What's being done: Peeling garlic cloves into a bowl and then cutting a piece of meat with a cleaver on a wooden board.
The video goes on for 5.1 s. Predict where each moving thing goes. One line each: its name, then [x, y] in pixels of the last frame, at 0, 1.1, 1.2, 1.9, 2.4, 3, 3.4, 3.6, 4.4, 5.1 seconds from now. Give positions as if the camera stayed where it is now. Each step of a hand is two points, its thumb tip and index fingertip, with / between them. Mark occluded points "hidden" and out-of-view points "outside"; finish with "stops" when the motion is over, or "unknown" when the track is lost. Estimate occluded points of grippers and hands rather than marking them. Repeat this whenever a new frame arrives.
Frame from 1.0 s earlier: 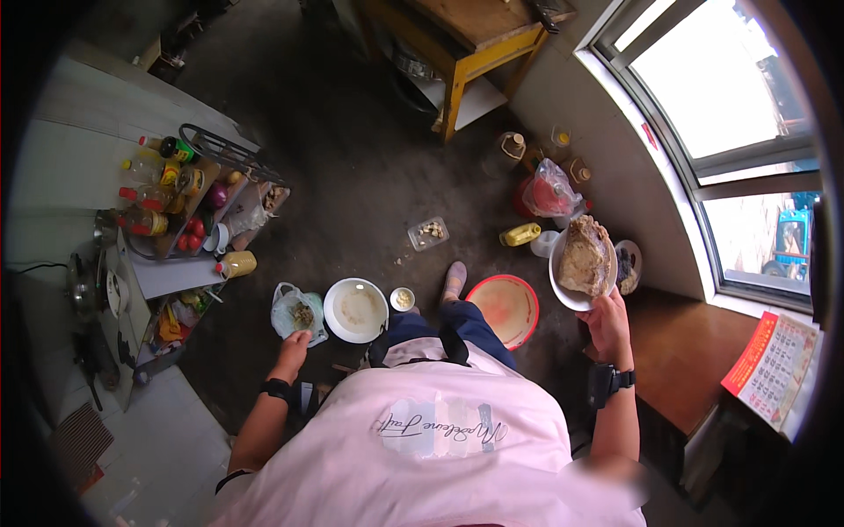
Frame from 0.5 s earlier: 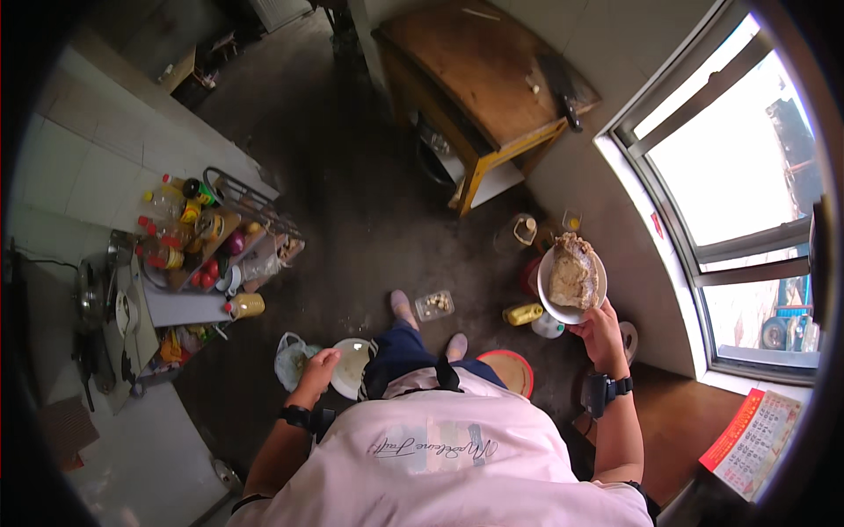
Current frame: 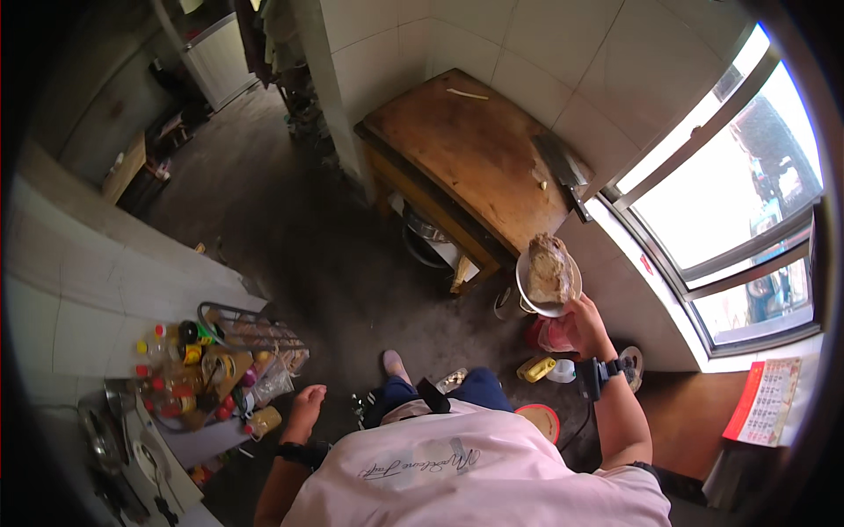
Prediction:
white ceramic bowl: [549, 282] [512, 142] stops
chunk of meat: [549, 270] [511, 148] [510, 148] [513, 140] [516, 137] [492, 103] [454, 117] [447, 123] [443, 131] [444, 131]
steel cleaver with dark handle: [562, 169] [562, 169] [562, 169] [562, 178] [558, 187] [586, 194] [549, 170] [504, 144] [454, 131] [448, 126]
left hand: [322, 388]/[325, 388] [413, 131]/[417, 126] [427, 127]/[431, 121] [500, 146]/[512, 131] [500, 146]/[513, 129] [477, 105]/[475, 101] [441, 123]/[437, 117] [434, 131]/[428, 124] [426, 131]/[424, 129] [466, 79]/[462, 85]
right hand: [564, 306]/[559, 288] [534, 172]/[532, 167] [535, 173]/[535, 167] [558, 206]/[575, 195] [560, 220]/[572, 212] [566, 217]/[570, 227] [529, 198]/[536, 202] [497, 177]/[507, 179] [457, 158]/[468, 158] [452, 156]/[461, 157]

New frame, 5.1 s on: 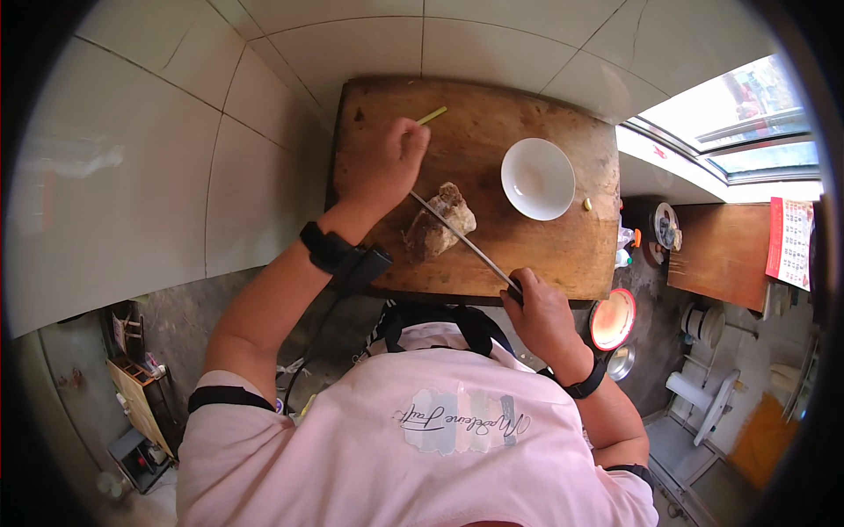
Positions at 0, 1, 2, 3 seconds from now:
left hand: [422, 132]/[414, 135] [449, 146]/[445, 133] [426, 146]/[432, 140] [452, 161]/[451, 145]
right hand: [508, 294]/[517, 283] [504, 296]/[517, 286] [514, 292]/[518, 282] [503, 281]/[500, 268]

